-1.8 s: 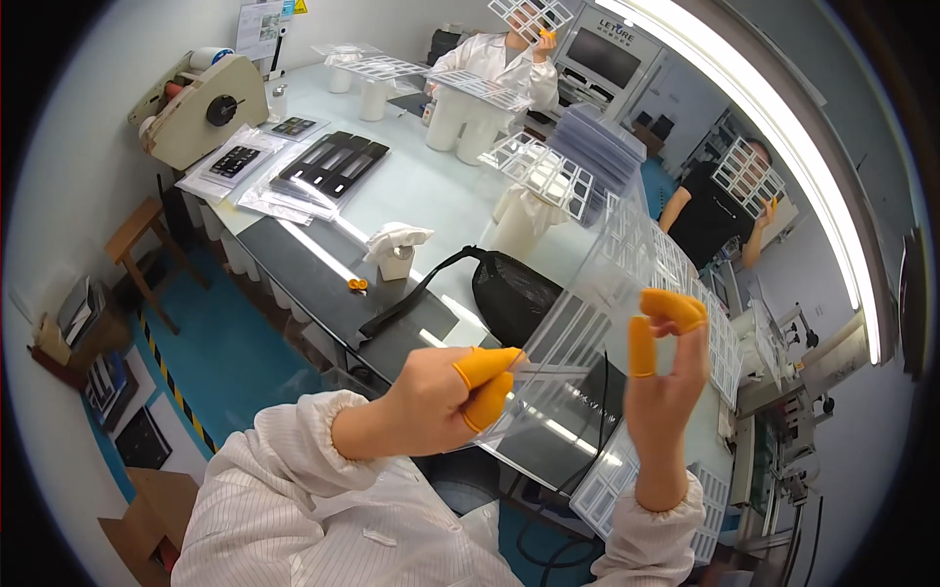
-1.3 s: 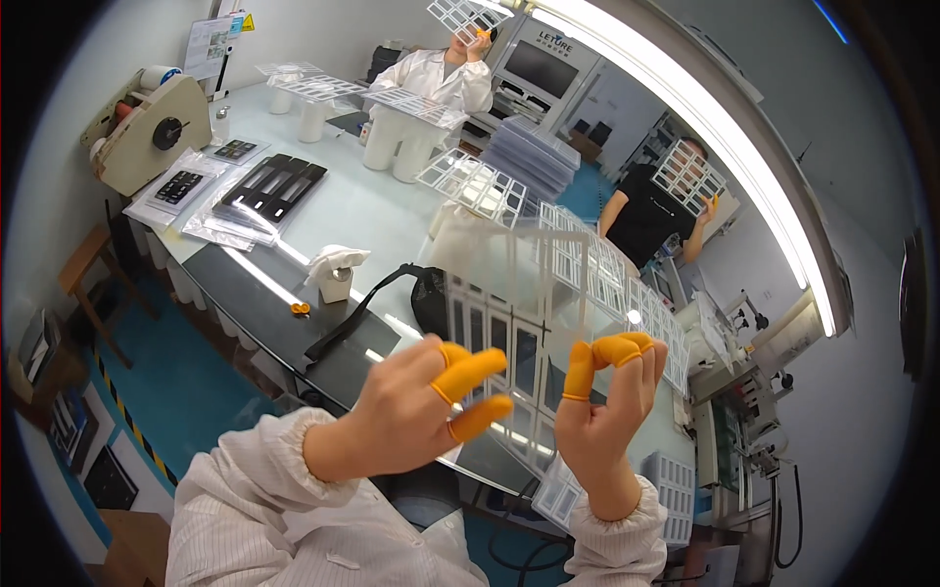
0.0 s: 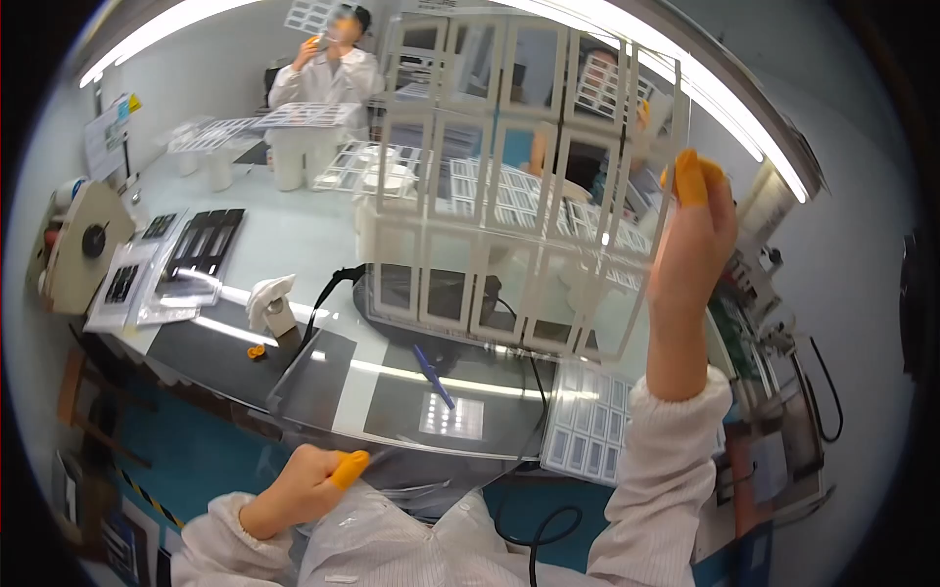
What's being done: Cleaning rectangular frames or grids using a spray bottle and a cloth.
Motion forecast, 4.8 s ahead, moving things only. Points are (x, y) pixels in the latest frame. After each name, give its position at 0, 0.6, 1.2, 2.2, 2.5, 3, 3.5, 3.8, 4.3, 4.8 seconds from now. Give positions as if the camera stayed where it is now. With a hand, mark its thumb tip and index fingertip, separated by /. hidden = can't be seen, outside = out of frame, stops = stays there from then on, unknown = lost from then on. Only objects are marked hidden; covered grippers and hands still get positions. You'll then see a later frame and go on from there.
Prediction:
clear sheet with white rectangular frames: (517, 183) (555, 101) (556, 114) (564, 119) (539, 122) (512, 160) (506, 167) (512, 158) (503, 101) (441, 86)
white cleaning cloth: (269, 298) (269, 298) (269, 298) (269, 298) (269, 298) (254, 305) (238, 313) (260, 301) (314, 266) (571, 259)
left hand: (360, 474)/(347, 483) (275, 507)/(275, 524) (302, 547)/(302, 560) outside (304, 553)/(307, 554) (279, 278)/(276, 273) (240, 264)/(242, 269) (257, 305)/(256, 297) (308, 286)/(320, 265) (553, 373)/(567, 211)
right hand: (689, 169)/(678, 160) (803, 121)/(796, 92) (801, 129)/(787, 111) (766, 123)/(746, 125) (736, 116)/(719, 111) (697, 135)/(689, 104) (673, 144)/(667, 111) (694, 119)/(684, 103) (736, 105)/(730, 84) (724, 97)/(714, 64)

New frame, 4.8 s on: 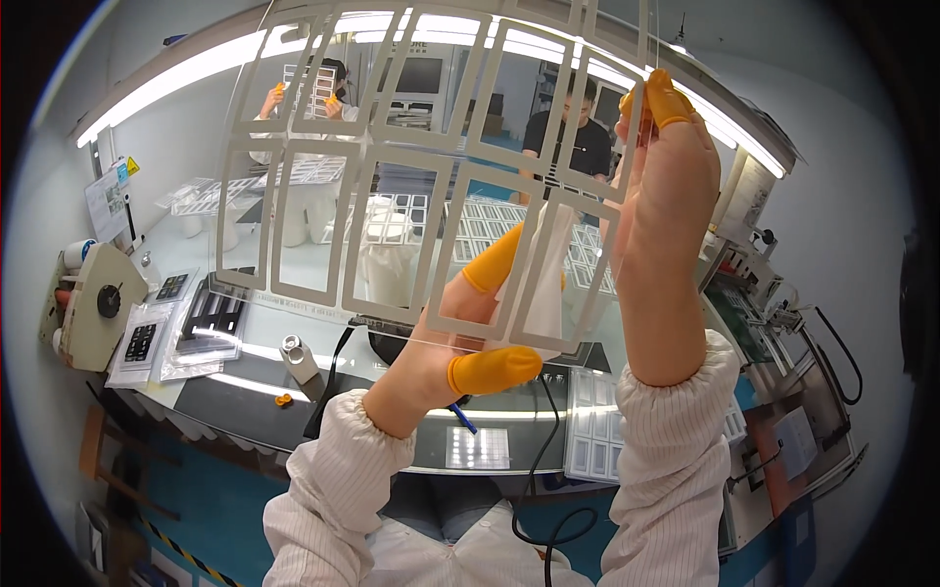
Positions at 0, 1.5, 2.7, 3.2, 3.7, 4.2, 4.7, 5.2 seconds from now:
clear sheet with white rectangular frames: (426, 154) (461, 183) (461, 202) (475, 196) (484, 200) (483, 199) (483, 208) (496, 203)
white cleaning cloth: (543, 279) (572, 361) (529, 397) (474, 375) (467, 304) (487, 401) (526, 397) (509, 395)
left hand: (537, 366)/(539, 241) (549, 379)/(576, 321) (506, 406)/(529, 377) (457, 362)/(485, 319) (424, 322)/(461, 272) (474, 398)/(501, 366) (497, 399)/(529, 369) (494, 402)/(518, 377)
right hand: (655, 114)/(645, 86) (684, 135)/(677, 102) (692, 139)/(683, 112) (707, 141)/(697, 113) (709, 148)/(696, 131) (714, 141)/(696, 129) (699, 166)/(690, 140) (716, 152)/(704, 138)

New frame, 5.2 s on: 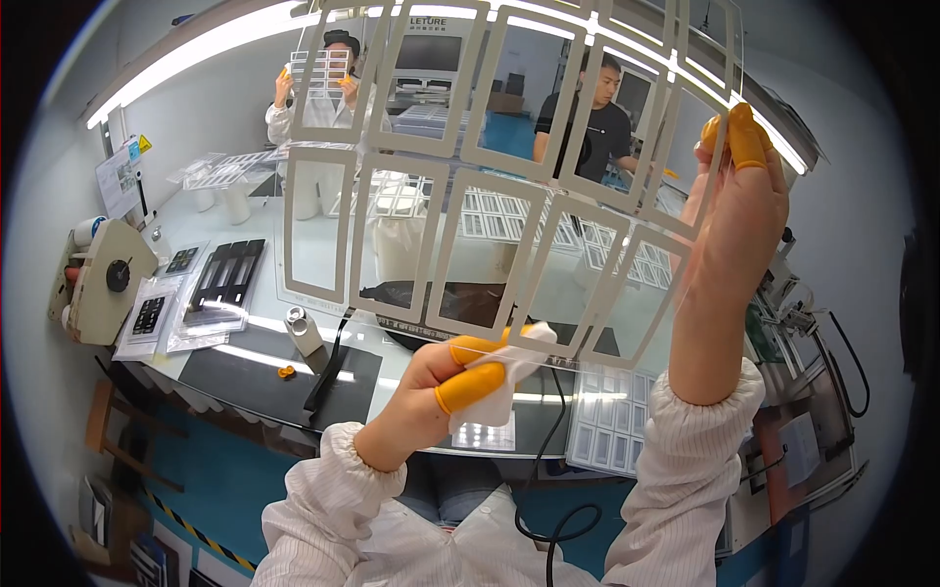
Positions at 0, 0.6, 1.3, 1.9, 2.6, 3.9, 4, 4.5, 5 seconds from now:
clear sheet with white rectangular frames: (499, 169) (502, 165) (503, 158) (482, 165) (475, 204) (456, 209) (457, 234) (466, 290) (478, 307)
white cleaning cloth: (507, 374) (530, 412) (524, 340) (545, 392) (493, 334) (495, 298) (420, 333) (303, 352) (341, 282)
left hand: (489, 381)/(517, 355) (503, 416)/(529, 386) (499, 341)/(529, 312) (511, 386)/(549, 356) (466, 304)/(504, 267) (481, 331)/(487, 297) (426, 331)/(431, 301) (287, 344)/(294, 318) (321, 296)/(345, 259)
right hand: (738, 124)/(725, 109) (742, 129)/(729, 111) (757, 124)/(745, 97) (724, 126)/(714, 100) (735, 164)/(730, 145) (690, 228)/(692, 207) (680, 255)/(684, 234) (656, 321)/(655, 301) (675, 313)/(668, 285)

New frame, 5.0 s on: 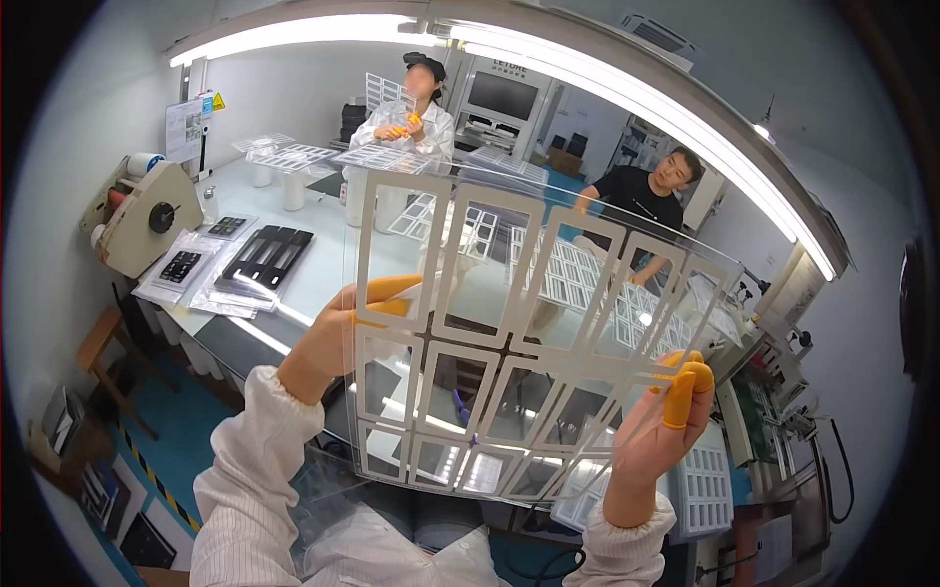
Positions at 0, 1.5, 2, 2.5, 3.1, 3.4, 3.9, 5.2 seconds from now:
clear sheet with white rectangular frames: (521, 352) (551, 366) (550, 366) (550, 374) (543, 369) (555, 375) (589, 355) (575, 359)
white cleaning cloth: (404, 298) (290, 136) (563, 360) (515, 229) (592, 336) (515, 207) (361, 205) (384, 268)
left hand: (383, 306)/(411, 279) (265, 139)/(292, 96) (521, 417)/(500, 393) (475, 288)/(539, 234) (547, 387)/(543, 350) (476, 271)/(515, 220) (351, 264)/(358, 222) (406, 231)/(429, 209)
right hand: (687, 390)/(687, 366) (709, 395)/(706, 379) (711, 415)/(709, 389) (702, 416)/(704, 392) (690, 426)/(696, 398) (696, 412)/(697, 391) (733, 388)/(734, 365) (725, 390)/(725, 362)

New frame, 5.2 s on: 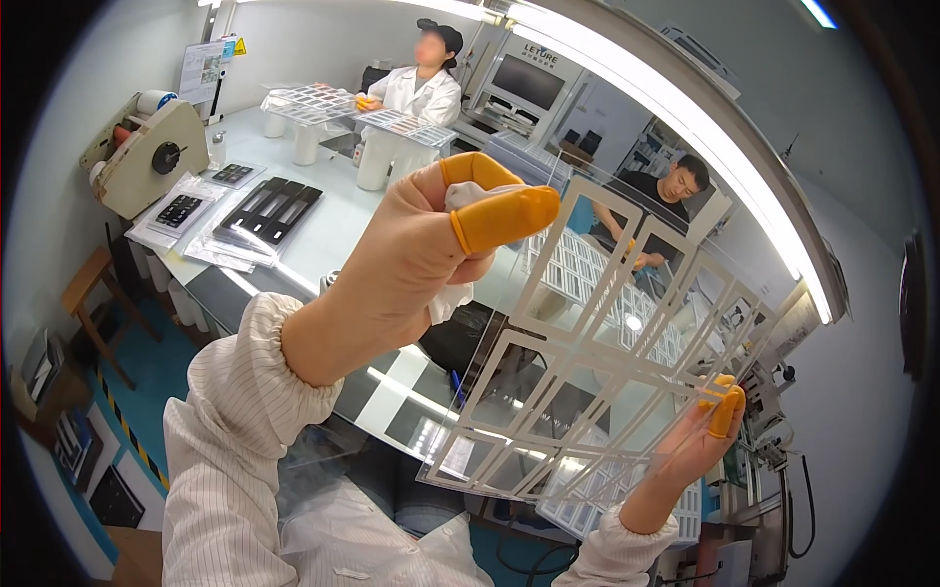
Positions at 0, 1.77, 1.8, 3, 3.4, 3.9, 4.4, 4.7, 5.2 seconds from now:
clear sheet with white rectangular frames: (595, 360) (607, 359) (606, 358) (647, 329) (668, 318) (671, 324) (613, 308) (530, 244) (484, 196)
white cleaning cloth: (463, 242) (494, 281) (504, 287) (449, 298) (448, 310) (457, 353) (463, 443) (505, 361) (449, 219)
left hand: (509, 207)/(517, 187) (502, 224)/(533, 237) (506, 238)/(538, 248) (435, 247)/(482, 274) (437, 262)/(478, 290) (467, 325)/(487, 343) (544, 406)/(524, 402) (504, 352)/(497, 346) (456, 196)/(456, 209)
right hand: (732, 411)/(735, 385) (739, 425)/(744, 397) (739, 424)/(743, 396) (771, 387)/(772, 368) (786, 374)/(780, 359) (790, 371)/(784, 353) (719, 324)/(714, 323) (647, 318)/(645, 309) (585, 472)/(583, 468)

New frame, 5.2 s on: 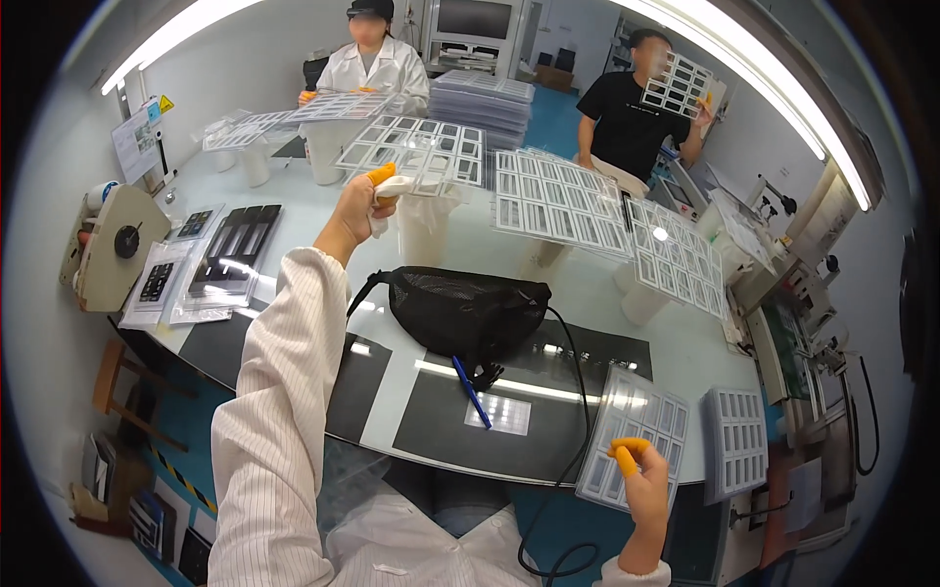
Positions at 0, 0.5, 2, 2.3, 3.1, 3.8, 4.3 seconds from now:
white cleaning cloth: (389, 194) (379, 222) (320, 279) (327, 289) (348, 317) stops
clear sheet with white rectangular frames: (634, 440) (632, 437) (649, 438) (635, 386) (426, 424) (412, 471) (421, 470)
left hand: (389, 165)/(392, 180) (389, 193)/(384, 209) (312, 288)/(324, 273) (331, 284)/(341, 265) (332, 379)/(339, 356) (454, 415)/(450, 397) (455, 416)/(452, 406)
right hand: (621, 453)/(619, 446) (614, 456)/(610, 451) (713, 459)/(720, 452) (712, 465)/(725, 442) (510, 435)/(519, 406) (486, 474)/(481, 455) (482, 472)/(486, 453)

